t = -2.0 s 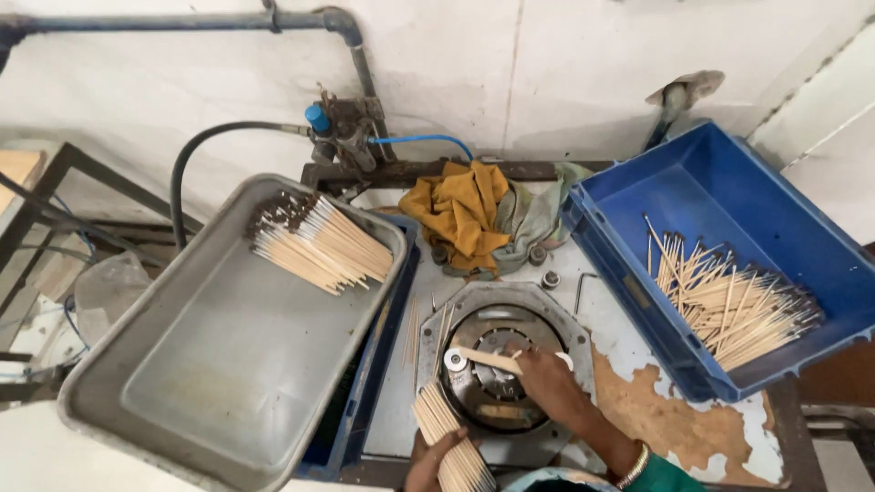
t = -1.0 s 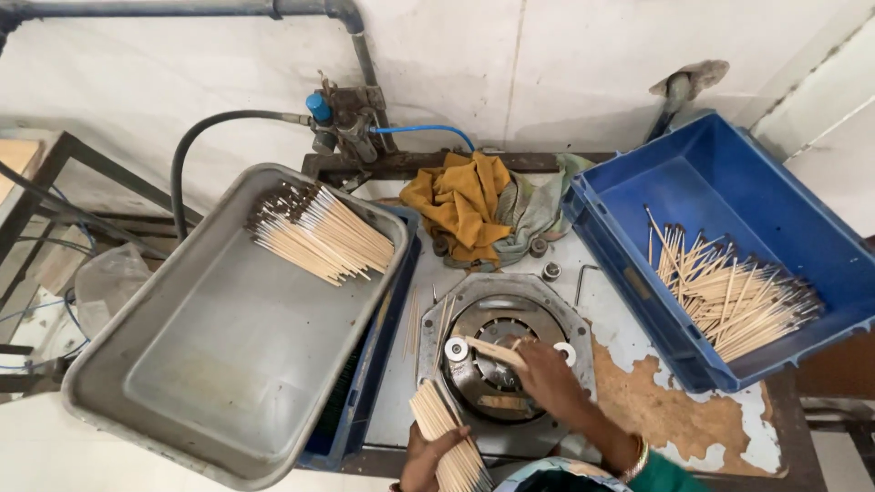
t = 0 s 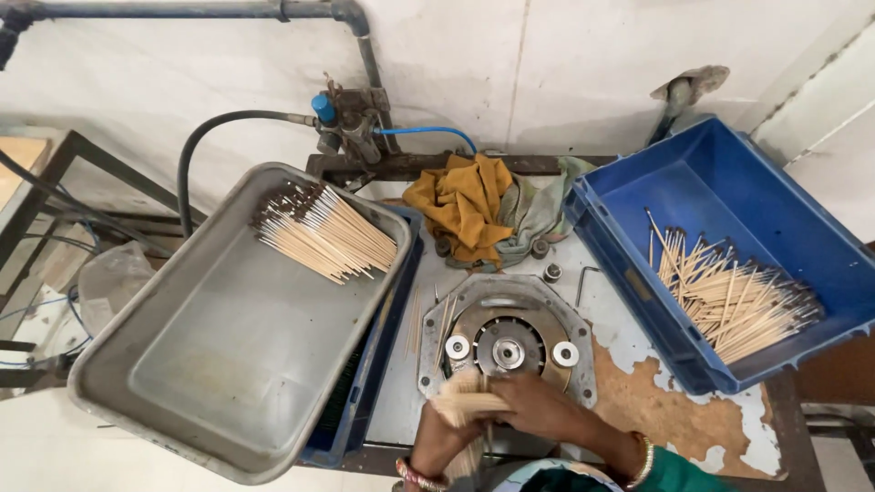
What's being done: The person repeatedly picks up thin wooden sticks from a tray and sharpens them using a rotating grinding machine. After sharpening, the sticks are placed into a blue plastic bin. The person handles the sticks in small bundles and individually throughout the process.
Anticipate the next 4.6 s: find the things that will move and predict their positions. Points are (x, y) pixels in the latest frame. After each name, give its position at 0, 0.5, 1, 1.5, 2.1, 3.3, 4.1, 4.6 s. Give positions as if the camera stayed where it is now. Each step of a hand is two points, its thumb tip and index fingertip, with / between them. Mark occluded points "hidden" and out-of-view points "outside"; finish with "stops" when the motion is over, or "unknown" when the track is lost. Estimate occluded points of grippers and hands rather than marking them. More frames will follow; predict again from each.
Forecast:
large bundle of wooden sticks: (462, 421) (448, 434) (457, 418) (457, 425) (451, 431) (467, 426) (463, 428) (451, 432)
small bunch of wooden sticks: (484, 403) (503, 357) (521, 336) (502, 376) (505, 357) (500, 402) (491, 393) (508, 358)
left hand: (484, 420)/(479, 391) (463, 423)/(455, 403) (477, 409)/(465, 387) (478, 414)/(469, 393) (460, 418)/(449, 401) (486, 429)/(482, 398) (483, 425)/(474, 398) (458, 420)/(447, 407)
right hand: (499, 402)/(487, 380) (518, 358)/(509, 342) (527, 363)/(524, 350) (497, 379)/(494, 349) (517, 363)/(512, 350) (497, 412)/(502, 395) (492, 397)/(494, 374) (523, 366)/(511, 344)

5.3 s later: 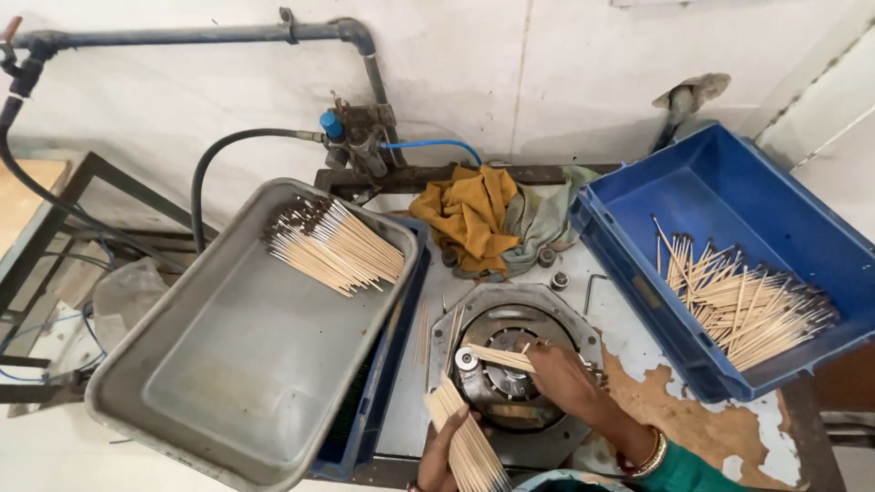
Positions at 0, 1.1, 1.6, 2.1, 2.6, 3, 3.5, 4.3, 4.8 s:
large bundle of wooden sticks: (465, 437) (461, 438) (465, 437) (477, 422) (459, 442) (470, 424) (464, 434) stops
small bunch of wooden sticks: (520, 362) (521, 363) (522, 362) (507, 407) (519, 366) (533, 371) (521, 363) (521, 363) (528, 366)
left hand: (468, 413)/(459, 403) (475, 432)/(458, 416) (478, 420)/(461, 403) (499, 422)/(492, 394) (469, 430)/(461, 419) (494, 415)/(483, 394) (478, 430)/(467, 413) (478, 430)/(462, 413) (479, 414)/(470, 394)
right hand: (534, 371)/(528, 366) (520, 378)/(510, 355) (528, 364)/(515, 341) (505, 412)/(505, 391) (525, 368)/(515, 355) (523, 387)/(534, 377) (523, 376)/(515, 353) (521, 377)/(509, 353) (536, 368)/(523, 350)

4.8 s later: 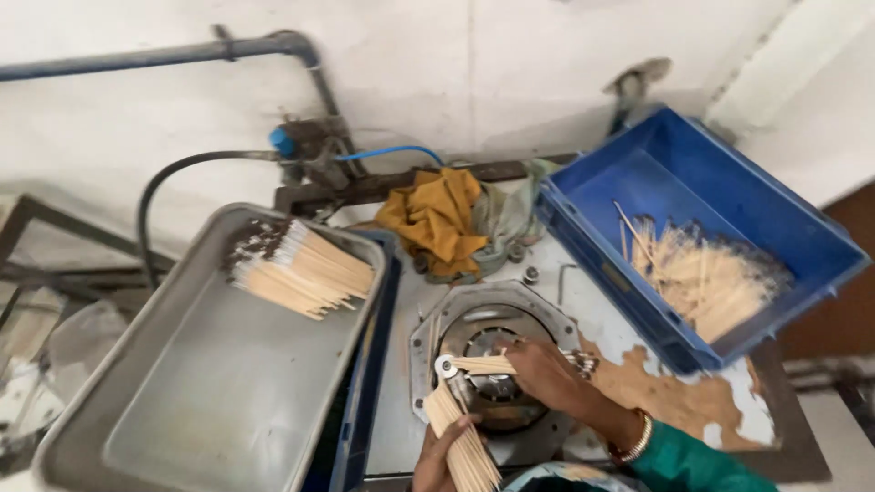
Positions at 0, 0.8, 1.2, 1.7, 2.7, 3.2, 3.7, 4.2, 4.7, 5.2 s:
large bundle of wooden sticks: (459, 440) (448, 447) (450, 449) (434, 460) (441, 449) (450, 459) (448, 462) (454, 450) stops
small bunch of wooden sticks: (509, 365) (710, 270) hidden hidden hidden hidden hidden hidden hidden hidden
small bunch of wooden sticks: hidden hidden hidden (535, 322) (514, 342) (479, 388) (496, 359) (508, 383) (494, 361) (495, 359)
left hand: (466, 420)/(456, 400) (461, 437)/(452, 426) (466, 441)/(456, 424) (436, 433)/(438, 428) (449, 424)/(448, 414) (468, 445)/(453, 419) (449, 438)/(450, 429) (477, 430)/(471, 415) (457, 441)/(448, 425) (456, 429)/(448, 417)
right hand: (517, 366)/(503, 349) (709, 277)/(692, 263) (681, 297)/(668, 272) (545, 317)/(544, 320) (530, 352)/(517, 350) (479, 391)/(466, 381) (505, 364)/(499, 351) (510, 395)/(503, 391) (501, 366)/(489, 352) (513, 366)/(500, 347)

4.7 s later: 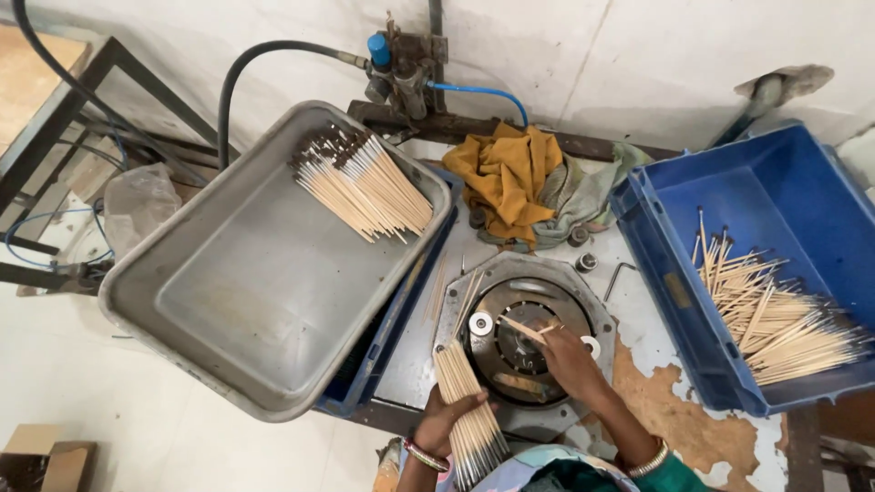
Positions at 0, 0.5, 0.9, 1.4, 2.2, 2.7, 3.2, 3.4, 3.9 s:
small bunch of wooden sticks: (537, 336) (537, 334) (527, 349) (533, 337) (535, 337) (538, 364) (535, 335) (513, 383) (537, 343)
left hand: (480, 397)/(472, 380) (482, 386)/(476, 372) (495, 403)/(485, 379) (466, 392)/(464, 382) (473, 389)/(471, 382) (499, 405)/(494, 376) (481, 401)/(468, 389) (501, 410)/(495, 378) (472, 401)/(463, 391)
right hand: (544, 343)/(536, 326) (554, 346)/(545, 324) (527, 361)/(516, 345) (547, 351)/(538, 322) (546, 346)/(542, 328) (535, 376)/(535, 362) (544, 346)/(538, 324) (517, 397)/(518, 387) (549, 350)/(542, 328)

